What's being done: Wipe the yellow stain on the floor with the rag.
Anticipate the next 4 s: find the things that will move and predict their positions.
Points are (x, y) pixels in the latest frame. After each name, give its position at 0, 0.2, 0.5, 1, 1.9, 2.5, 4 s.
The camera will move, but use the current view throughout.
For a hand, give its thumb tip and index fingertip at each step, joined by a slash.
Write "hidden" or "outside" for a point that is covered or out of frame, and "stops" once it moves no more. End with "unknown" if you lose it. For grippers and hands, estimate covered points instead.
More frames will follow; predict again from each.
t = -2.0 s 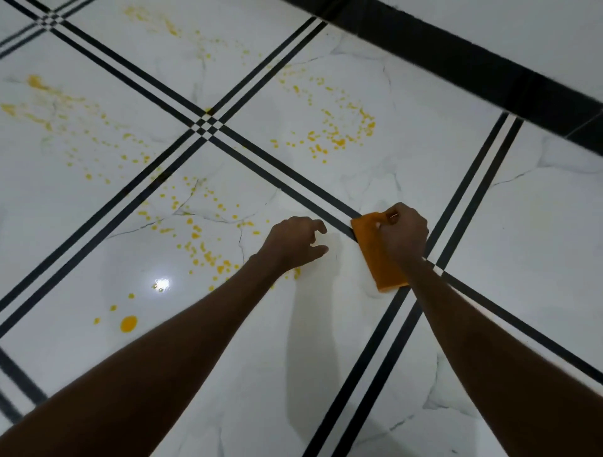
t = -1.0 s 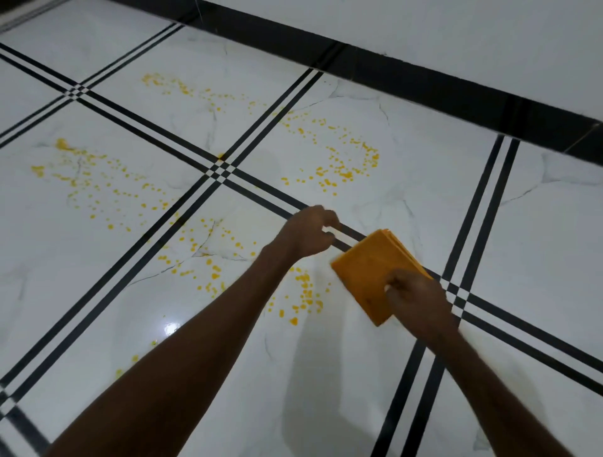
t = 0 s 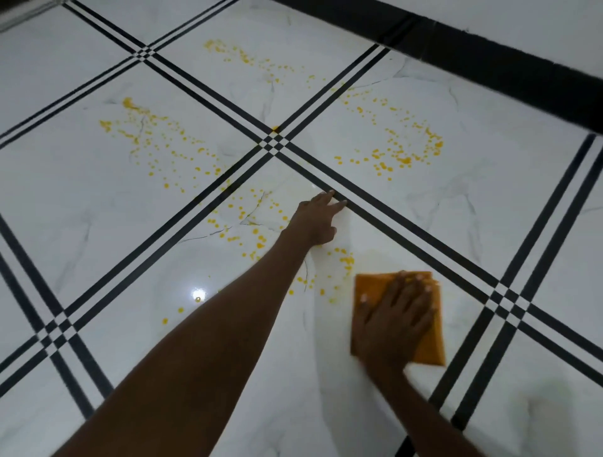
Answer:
orange rag: (397, 318) (356, 293) (349, 327) (329, 335) (286, 303) (213, 346) (265, 323)
left hand: (334, 225)/(341, 197) (311, 227)/(310, 202) (246, 316)/(233, 281) (244, 329)/(231, 279) (118, 367)/(89, 336) (120, 366)/(87, 337) (166, 275)/(138, 255)
right hand: (367, 297)/(408, 277) (326, 300)/(327, 258) (314, 319)/(343, 285) (294, 331)/(321, 290) (257, 298)/(282, 262) (184, 359)/(192, 311) (238, 326)/(253, 284)

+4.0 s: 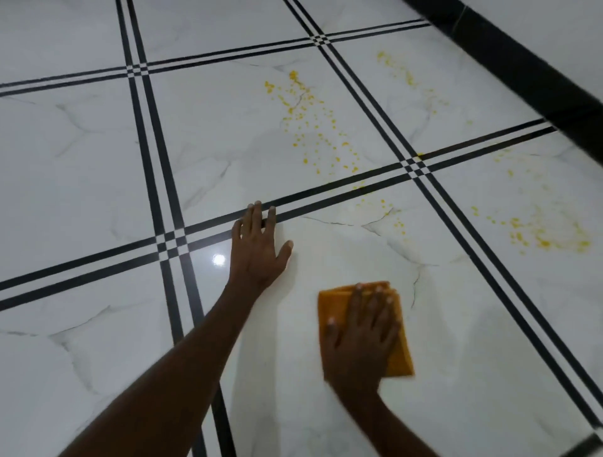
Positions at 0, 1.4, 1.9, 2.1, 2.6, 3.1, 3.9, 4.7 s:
orange rag: (364, 332) (378, 241) (437, 311) (390, 300) (426, 329) (430, 285) (506, 298) (500, 264)
left hand: (288, 242)/(269, 212) (286, 225)/(264, 196) (285, 227)/(262, 200) (285, 228)/(262, 201) (355, 287)/(346, 252) (354, 306)/(358, 258) (399, 338)/(396, 278) (442, 285)/(426, 235)
right hand: (334, 320)/(365, 289) (354, 231)/(382, 213) (415, 293)/(451, 281) (362, 292)/(383, 259) (396, 324)/(413, 287) (452, 286)/(472, 278) (511, 288)/(489, 276) (487, 273)/(490, 253)

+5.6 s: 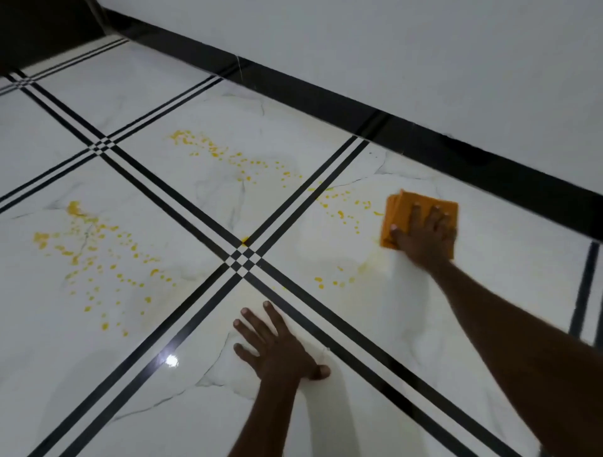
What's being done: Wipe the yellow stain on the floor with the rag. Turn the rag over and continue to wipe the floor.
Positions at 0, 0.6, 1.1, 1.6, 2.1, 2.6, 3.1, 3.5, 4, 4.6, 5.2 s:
orange rag: (419, 224) (388, 238) (366, 203) (359, 188) (363, 209) (359, 244) (319, 267) (236, 319) (219, 314) (220, 306) (187, 290)
left hand: (331, 366)/(260, 305) (336, 368)/(263, 303) (313, 349)/(237, 293) (312, 346)/(237, 292) (309, 344)/(235, 292) (278, 345)/(227, 300) (209, 413)/(186, 327) (169, 426)/(157, 343) (182, 441)/(151, 354) (182, 442)/(153, 355) (196, 314)/(173, 300)
right hand: (388, 228)/(412, 213) (361, 245)/(381, 225) (340, 209)/(362, 189) (331, 196)/(349, 176) (337, 217)/(354, 197) (334, 256)/(347, 233) (300, 283)/(308, 253) (223, 348)/(213, 304) (203, 345)/(195, 301) (215, 301)/(230, 279) (164, 258)/(166, 247)

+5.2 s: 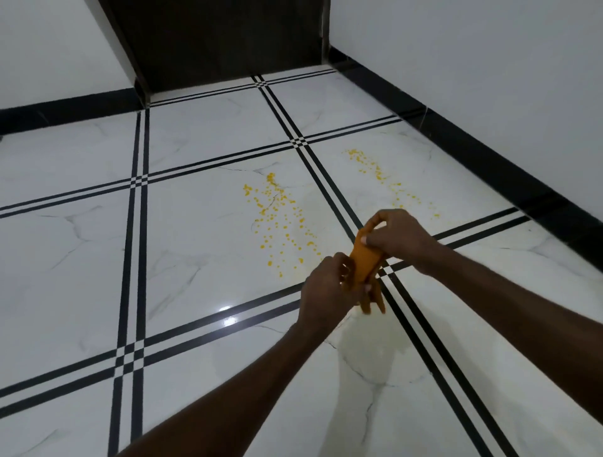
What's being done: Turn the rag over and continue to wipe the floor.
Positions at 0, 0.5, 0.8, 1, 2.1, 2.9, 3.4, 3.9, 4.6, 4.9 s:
orange rag: (367, 266) (342, 212) (332, 215) (342, 233) (235, 273) (232, 288) (340, 282) (289, 231) (336, 232) (258, 247)
left hand: (369, 284)/(353, 267) (330, 149)/(332, 163) (298, 116)/(288, 121) (281, 200)/(282, 245) (205, 245)/(203, 229) (205, 302)/(214, 295) (207, 288)/(191, 272) (195, 268)/(173, 254) (208, 264)/(192, 245) (207, 262)/(192, 244)
right hand: (364, 238)/(365, 231) (374, 144)/(368, 179) (337, 161)/(334, 174) (345, 170)/(344, 180) (278, 247)/(279, 235) (274, 285)/(270, 280) (327, 281)/(345, 262) (278, 236)/(283, 219) (321, 229)/(339, 218) (248, 254)/(249, 233)

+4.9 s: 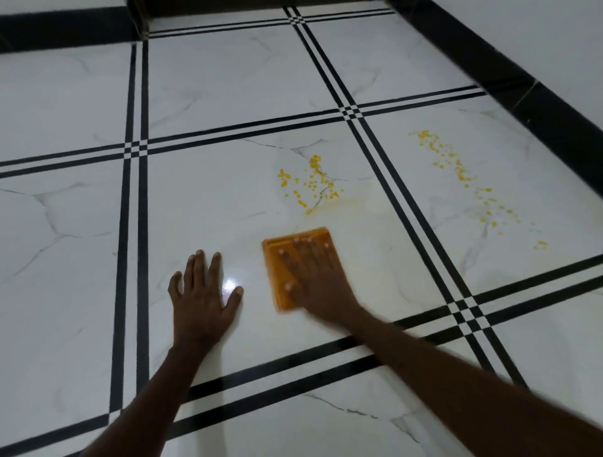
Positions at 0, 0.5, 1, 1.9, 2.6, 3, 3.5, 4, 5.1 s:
orange rag: (304, 269) (274, 234) (254, 203) (310, 235) (344, 254) (417, 232) (416, 234) (513, 225) (483, 222)
left hand: (235, 288)/(213, 258) (221, 241)/(196, 216) (221, 241)/(195, 215) (221, 240)/(195, 215) (242, 237)/(222, 212) (342, 311)/(320, 252) (339, 311)/(322, 251) (379, 237)/(357, 212) (401, 246)/(393, 204)
right hand: (291, 278)/(291, 246) (261, 244)/(258, 218) (240, 211)/(240, 187) (288, 244)/(306, 216) (326, 266)/(332, 238) (392, 233)/(409, 214) (440, 242)/(455, 244) (524, 199)/(528, 200) (461, 220)/(478, 204)

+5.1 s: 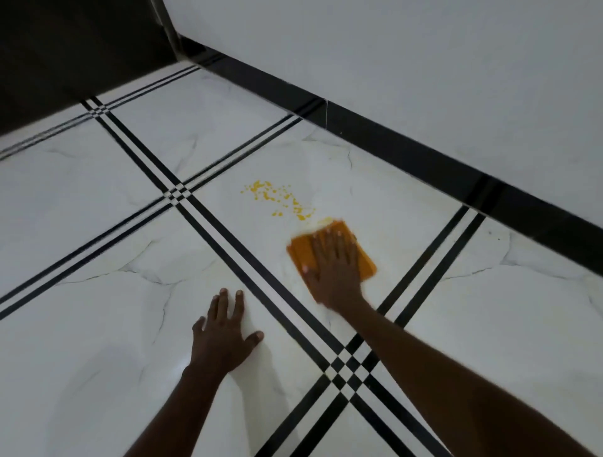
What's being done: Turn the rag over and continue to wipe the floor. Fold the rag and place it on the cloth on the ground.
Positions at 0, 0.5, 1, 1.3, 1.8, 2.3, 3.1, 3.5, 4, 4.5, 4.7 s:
orange rag: (331, 257) (331, 250) (352, 212) (292, 247) (233, 220) (255, 208) (281, 310) (285, 274) (251, 295) outside hidden
left hand: (261, 328)/(237, 286) (246, 319)/(215, 269) (232, 303)/(182, 252) (228, 299)/(179, 250) (228, 298)/(179, 250) (228, 299)/(180, 251) (210, 356)/(159, 329) (211, 387)/(167, 353) (205, 361)/(190, 342) (60, 145)/(130, 176) unknown
right hand: (310, 267)/(321, 240) (310, 252)/(325, 228) (325, 210)/(346, 198) (270, 256)/(276, 229) (214, 229)/(220, 204) (233, 210)/(249, 192) (260, 334)/(256, 294) (258, 289)/(269, 259) (275, 291)/(285, 281) outside unknown

